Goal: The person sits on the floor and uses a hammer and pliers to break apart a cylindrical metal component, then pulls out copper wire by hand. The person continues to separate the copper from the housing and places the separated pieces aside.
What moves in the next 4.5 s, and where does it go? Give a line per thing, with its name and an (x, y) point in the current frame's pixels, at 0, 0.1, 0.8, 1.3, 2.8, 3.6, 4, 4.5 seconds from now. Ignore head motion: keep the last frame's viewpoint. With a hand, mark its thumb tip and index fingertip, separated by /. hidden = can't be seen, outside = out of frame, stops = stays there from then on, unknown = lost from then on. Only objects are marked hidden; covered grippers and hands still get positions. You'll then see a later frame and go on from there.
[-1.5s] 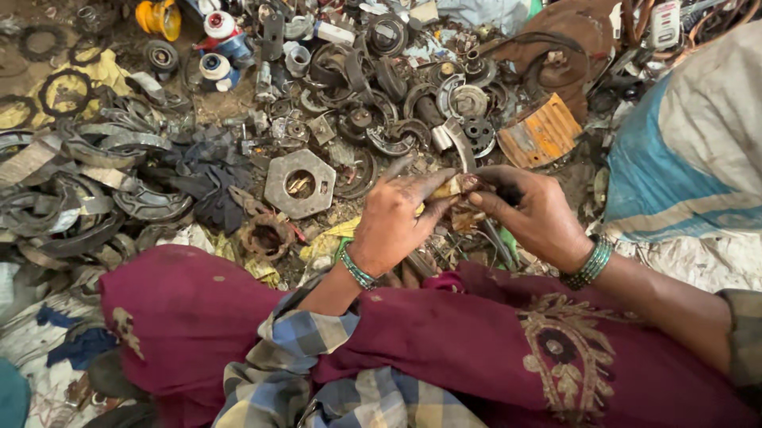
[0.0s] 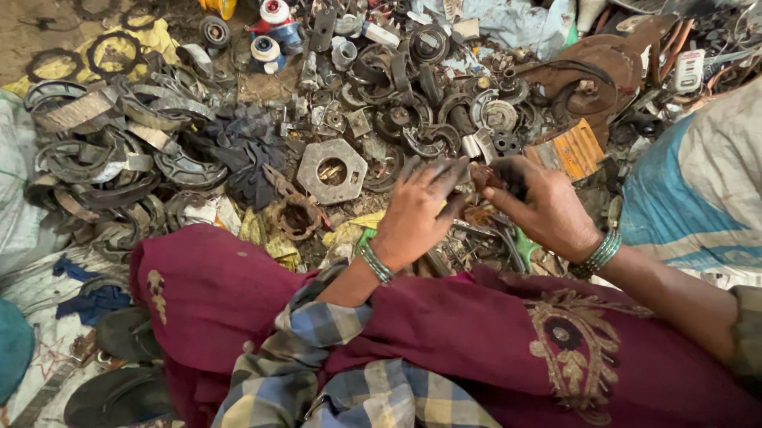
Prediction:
copper-wound motor coil with pale insulation: (479, 188) (480, 190) (460, 204) (466, 204) (467, 188) (460, 202) (461, 198) (448, 184)
left hand: (465, 204)/(463, 165) (463, 195)/(466, 167) (446, 188)/(451, 180) (459, 208)/(456, 187) (447, 186)/(447, 176) (451, 195)/(450, 174) (444, 197)/(464, 187) (445, 196)/(438, 161)
right hand: (488, 193)/(494, 167) (489, 193)/(496, 166) (479, 206)/(474, 178) (479, 203)/(476, 177) (475, 202)/(465, 192) (474, 197)/(456, 193) (474, 180)/(466, 165) (470, 185)/(464, 164)

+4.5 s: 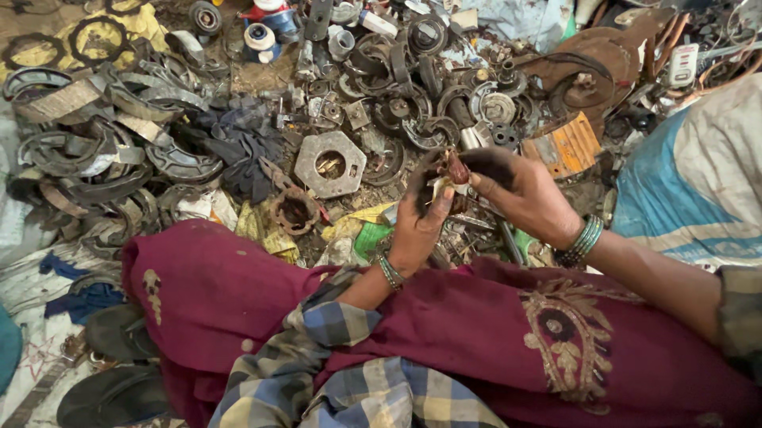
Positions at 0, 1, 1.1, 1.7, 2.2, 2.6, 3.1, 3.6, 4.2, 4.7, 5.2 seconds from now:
copper-wound motor coil with pale insulation: (450, 178) (453, 179) (452, 179) (454, 182) (447, 184) (444, 184) (440, 188) (437, 189) (439, 193) (437, 193) (432, 195)
left hand: (447, 190)/(439, 155) (453, 197)/(440, 151) (454, 199)/(440, 151) (458, 210)/(441, 148) (458, 199)/(441, 162) (453, 191)/(434, 168) (450, 196)/(426, 167) (449, 198)/(427, 171) (447, 197)/(435, 170) (431, 187)/(438, 174) (418, 176)/(446, 188)
right hand: (472, 180)/(466, 158) (464, 202)/(463, 179) (464, 204)/(463, 179) (476, 196)/(469, 177) (480, 196)/(464, 161) (476, 184)/(465, 173) (470, 187)/(463, 182) (468, 198)/(460, 185) (469, 191)/(462, 187) (469, 181)/(461, 183) (464, 200)/(453, 146)

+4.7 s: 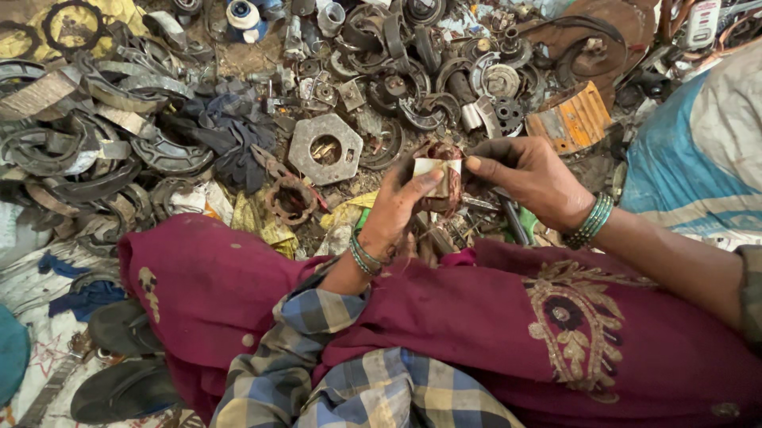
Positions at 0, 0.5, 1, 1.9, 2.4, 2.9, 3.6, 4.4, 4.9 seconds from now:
copper-wound motor coil with pale insulation: (438, 177) (433, 179) (447, 201) (460, 190) (352, 161) (361, 180) (367, 175) stops
hammer with blue head and wooden handle: (432, 234) (432, 234) (432, 234) (432, 234) (432, 234) (436, 244) (484, 179) (528, 123) (463, 147)
left hand: (433, 171)/(439, 157) (419, 159)/(448, 172) (407, 156)/(477, 180) (449, 194)/(446, 158) (358, 167)/(337, 149) (360, 206)/(347, 155) (366, 195)/(348, 170) (378, 193)/(351, 174) (382, 188)/(351, 175)
right hand: (473, 164)/(463, 166) (467, 185)/(455, 128) (465, 194)/(452, 157) (482, 178)/(479, 165) (493, 239)/(489, 223) (446, 277)/(451, 262) (464, 219)/(470, 202) (488, 174)/(500, 134) (456, 186)/(472, 162)

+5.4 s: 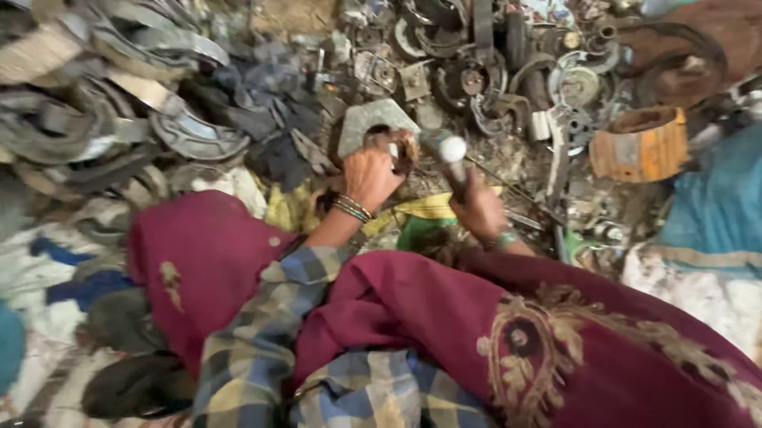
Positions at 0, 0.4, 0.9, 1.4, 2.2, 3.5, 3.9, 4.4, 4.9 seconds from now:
copper-wound motor coil with pale insulation: (399, 151) (399, 153) (400, 150) (403, 150) (392, 150) (478, 176) (493, 192) (499, 203) (507, 205)
hammer with blue head and wooden handle: (452, 166) (669, 187) (578, 127) (469, 165) (465, 179) (475, 239) stops
left hand: (403, 165)/(379, 146) (413, 170)/(379, 153) (409, 169)/(379, 147) (410, 167)/(386, 143) (396, 168)/(367, 146) (486, 201)/(473, 132) (501, 224)/(484, 154) (496, 227)/(501, 163) (498, 237)/(505, 162)
right hand: (455, 187)/(467, 168) (590, 197)/(583, 142) (517, 167)/(536, 143) (468, 198)/(486, 175) (466, 228)/(475, 207) (527, 238)/(545, 159) (498, 212)/(510, 178) (512, 185)/(512, 177) (509, 182)/(509, 190)

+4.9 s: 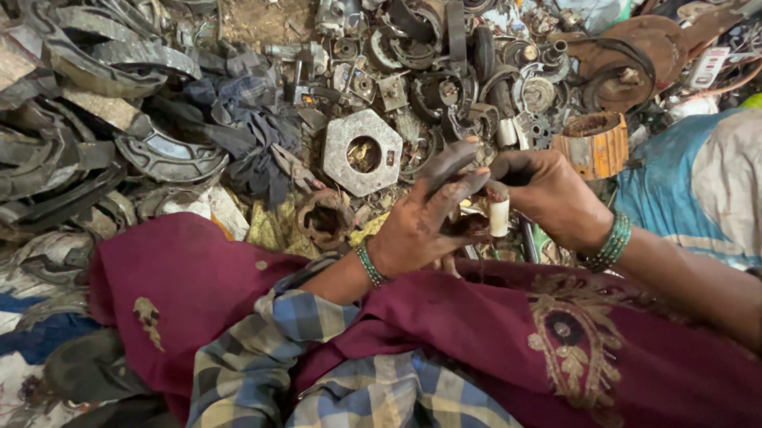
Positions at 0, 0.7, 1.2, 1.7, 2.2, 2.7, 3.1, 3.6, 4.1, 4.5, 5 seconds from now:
copper-wound motor coil with pale insulation: (486, 209) (485, 202) (481, 182) (483, 196) (491, 202) (476, 177) (475, 198) (481, 210) (477, 196) (482, 200) (474, 199)
left hand: (479, 240)/(487, 172) (491, 240)/(486, 156) (482, 213)/(474, 139) (483, 231)/(489, 172) (471, 221)/(491, 169) (463, 200)/(476, 146) (476, 240)/(477, 152) (483, 239)/(486, 174) (478, 222)/(476, 161) (484, 228)/(490, 175) (481, 232)/(479, 167)
right hand: (484, 188)/(485, 195) (486, 210)/(473, 204) (483, 195)/(473, 182) (495, 215)/(480, 205) (515, 181)/(475, 189) (499, 182)/(478, 153) (501, 185)/(492, 174) (494, 186)/(480, 180) (475, 212)/(475, 169) (484, 211)/(465, 188) (510, 194)/(480, 162)

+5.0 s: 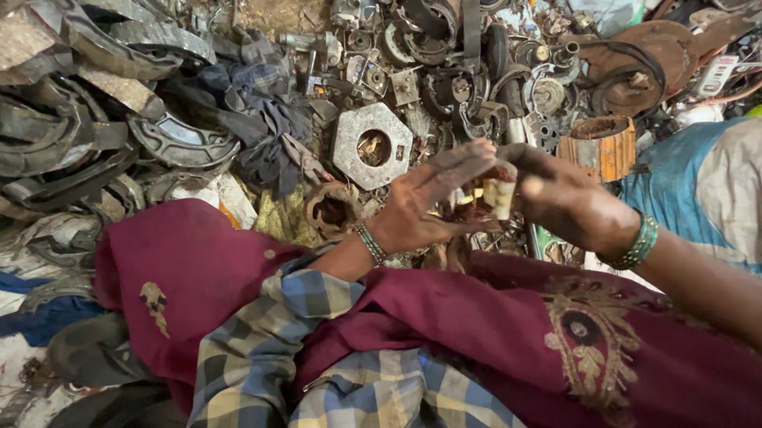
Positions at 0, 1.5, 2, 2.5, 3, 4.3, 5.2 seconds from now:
copper-wound motor coil with pale insulation: (483, 196) (494, 157) (490, 170) (490, 178) (488, 187) (489, 172) (499, 177)
left hand: (489, 229)/(490, 163) (489, 202)/(485, 184) (482, 190)/(476, 178) (469, 176)/(469, 168) (463, 183)/(464, 164) (471, 183)/(475, 149) (482, 203)/(480, 169)
right hand: (521, 191)/(490, 159) (515, 178)/(501, 157) (500, 198)/(493, 169) (505, 193)/(493, 174) (505, 191)/(491, 182) (496, 197)/(505, 178) (503, 200)/(512, 136)

